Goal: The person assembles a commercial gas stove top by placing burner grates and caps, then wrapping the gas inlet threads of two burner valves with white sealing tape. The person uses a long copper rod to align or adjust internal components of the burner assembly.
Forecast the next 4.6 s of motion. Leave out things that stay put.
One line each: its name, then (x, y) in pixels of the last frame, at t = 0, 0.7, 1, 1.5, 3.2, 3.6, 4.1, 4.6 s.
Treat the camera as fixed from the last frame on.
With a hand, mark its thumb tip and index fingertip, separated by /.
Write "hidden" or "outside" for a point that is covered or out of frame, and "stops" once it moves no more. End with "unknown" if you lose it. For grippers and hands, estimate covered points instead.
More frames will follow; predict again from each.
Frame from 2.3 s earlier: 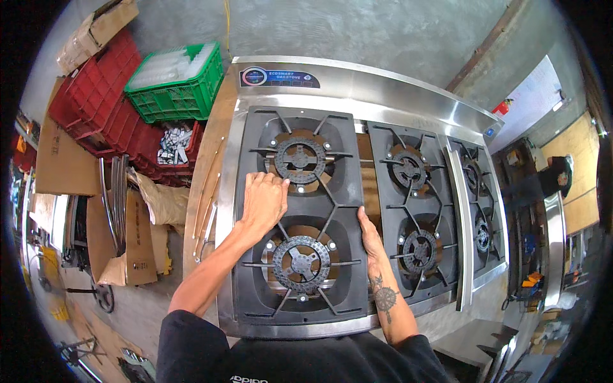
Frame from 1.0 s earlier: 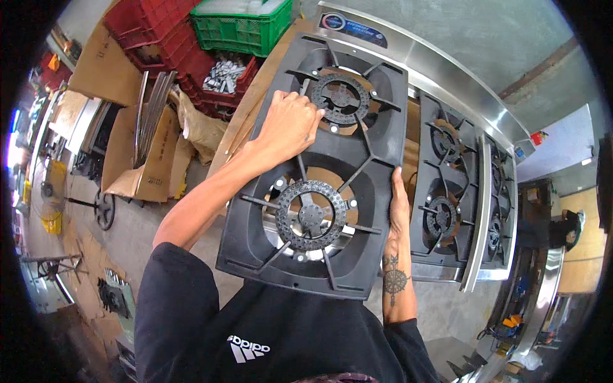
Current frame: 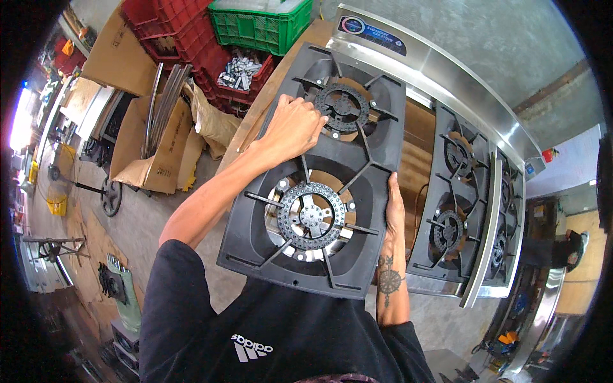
black cast-iron double burner plate: (326, 161) (327, 156) (368, 143) (384, 136) (317, 127) (384, 174) (416, 199) (427, 199)
left hand: (323, 121)/(310, 125) (324, 118)/(309, 124) (346, 101)/(335, 108) (358, 93)/(351, 100) (286, 185)/(303, 179) (332, 196)/(342, 190) (329, 213)/(337, 199) (340, 205)/(365, 197)
right hand: (393, 173)/(372, 174) (401, 170)/(378, 174) (448, 147)/(421, 161) (467, 151)/(438, 173) (297, 255)/(321, 252) (371, 236)/(386, 242) (432, 241)/(432, 245) (457, 235)/(454, 247)

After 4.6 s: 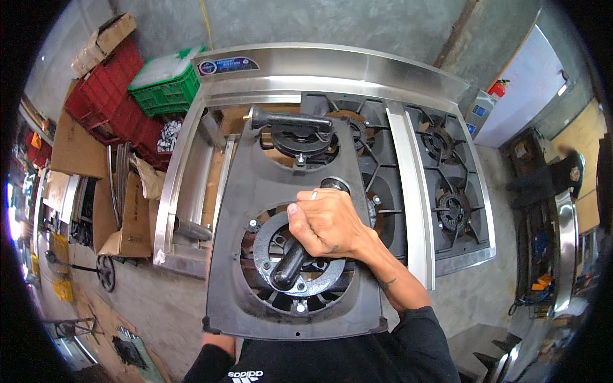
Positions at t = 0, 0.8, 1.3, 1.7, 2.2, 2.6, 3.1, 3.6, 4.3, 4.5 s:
black cast-iron double burner plate: (299, 190) (302, 205) stops
left hand: (195, 219)/(226, 208) (256, 255)/(256, 230) (287, 277)/(283, 254) (288, 278)/(284, 253) (287, 279)/(283, 253) (251, 269)/(251, 249) (222, 266)/(228, 252) (206, 264)/(214, 253) (363, 338)/(371, 326) (426, 325)/(431, 316)
right hand: (287, 214)/(306, 230) (277, 238)/(290, 244) (351, 218)/(362, 221) (350, 224)/(360, 231) (357, 221)/(367, 228) (348, 220)/(359, 229) (386, 268)/(390, 278) (377, 279)/(380, 288) (454, 294)/(450, 302) (451, 297)/(448, 305)

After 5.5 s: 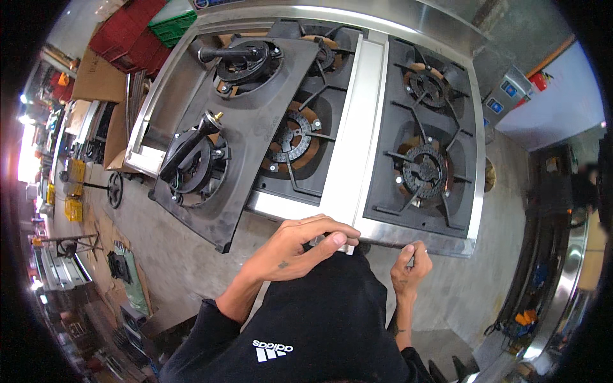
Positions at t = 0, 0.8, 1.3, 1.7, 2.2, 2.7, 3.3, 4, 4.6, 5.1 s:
black cast-iron double burner plate: (228, 115) (228, 115) (228, 115) (228, 115) (228, 115) (228, 115) (223, 118) (250, 111) (241, 107) (219, 116)
roll of white sealing tape: hidden (474, 211) (474, 211) (478, 206) (438, 240) (303, 247) (254, 53) (269, 30) (263, 19) (272, 30)
left hand: (345, 240)/(354, 235) (480, 244)/(475, 237) (465, 248)/(454, 238) (459, 258)/(450, 247) (327, 330)/(330, 312) (216, 292)/(213, 276) (218, 142)/(208, 128) (234, 134)/(219, 133) (210, 137)/(198, 134) (188, 148)/(178, 137)
right hand: (409, 245)/(407, 255) (488, 219)/(487, 227) (470, 211)/(472, 210) (479, 208)/(482, 203) (447, 234)/(455, 227) (315, 237)/(302, 239) (264, 47)/(259, 36) (271, 23)/(271, 20) (267, 17)/(268, 13) (278, 27)/(279, 19)

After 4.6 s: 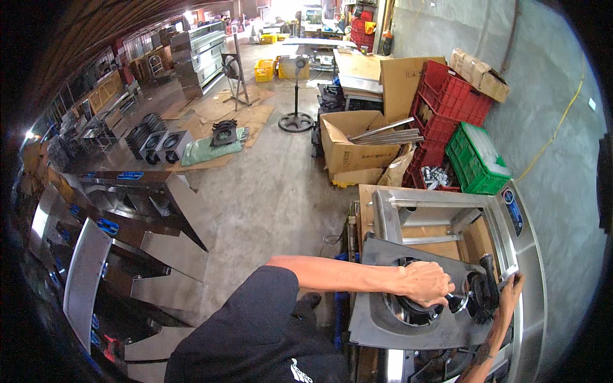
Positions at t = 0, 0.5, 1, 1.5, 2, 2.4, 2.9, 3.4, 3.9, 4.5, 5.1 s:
black cast-iron double burner plate: (448, 297) (443, 287) (413, 268) (418, 244) (413, 247) stops
roll of white sealing tape: (511, 273) (509, 299) (481, 303) (465, 289) (444, 250) (414, 246) (409, 256) (402, 256) (431, 247) stops
left hand: (442, 307)/(438, 289) (425, 284)/(430, 268) (405, 254)/(417, 248) (397, 230)/(412, 226) (409, 215)/(421, 209) (403, 249)/(415, 234) (404, 247)/(407, 241) (396, 240)/(400, 239) (401, 242)/(408, 234) (396, 241)/(403, 233) (403, 241)/(404, 238)
right hand: (513, 276)/(514, 271) (511, 300)/(515, 294) (482, 306)/(486, 308) (467, 292)/(470, 293) (445, 263)/(454, 245) (422, 251)/(426, 236) (413, 252)/(416, 243) (409, 256)/(414, 246) (428, 262)/(419, 241) (427, 260)/(419, 236) (425, 252)/(418, 238)

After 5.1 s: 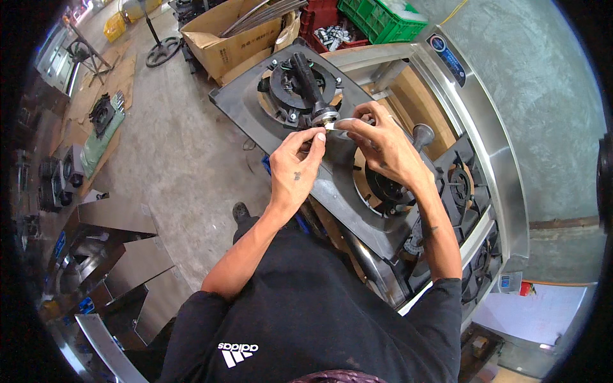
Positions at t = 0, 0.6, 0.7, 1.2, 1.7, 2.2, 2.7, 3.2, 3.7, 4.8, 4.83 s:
roll of white sealing tape: (358, 127) (347, 139) (345, 138) (335, 141) (326, 140) (321, 138) (324, 141) (324, 141) (319, 141) (307, 135) (307, 136)
left hand: (322, 137)/(321, 130) (322, 139)/(322, 132) (322, 139)/(321, 132) (324, 143)/(322, 130) (320, 145)/(321, 129) (314, 147)/(321, 129) (319, 148)/(322, 130) (319, 148)/(321, 131) (311, 148)/(321, 130) (296, 137)/(304, 124) (297, 136)/(305, 123)
right hand: (359, 139)/(341, 126) (352, 139)/(344, 123) (353, 139)/(345, 122) (349, 144)/(347, 126) (337, 142)/(343, 128) (336, 137)/(338, 129) (335, 134)/(339, 129) (338, 135)/(336, 124) (334, 135)/(334, 128) (326, 130)/(321, 143) (326, 129)/(322, 144)

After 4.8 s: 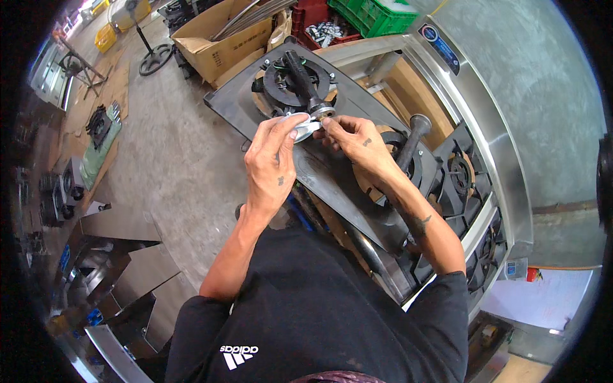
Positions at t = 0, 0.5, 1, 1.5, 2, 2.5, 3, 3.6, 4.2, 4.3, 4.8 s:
roll of white sealing tape: (304, 129) (308, 112) (326, 113) (349, 113) (343, 105) (343, 115) (340, 121) (335, 124) (324, 130) (321, 132) (305, 135)
left hand: (293, 130)/(300, 117) (298, 114)/(308, 92) (302, 118)/(334, 102) (326, 110)/(351, 91) (342, 101)/(341, 86) (356, 107)/(355, 92) (354, 112)/(355, 102) (331, 144)/(315, 129) (323, 139)/(314, 131) (320, 141)/(311, 132) (304, 141)/(296, 128)
right hand: (322, 122)/(319, 137) (323, 118)/(331, 124) (328, 119)/(328, 123) (336, 118)/(345, 96) (343, 105)/(346, 93) (351, 108)/(354, 101) (352, 117)/(356, 108) (347, 124)/(355, 116) (334, 132)/(343, 120) (331, 134)/(340, 124) (318, 138)/(324, 127)

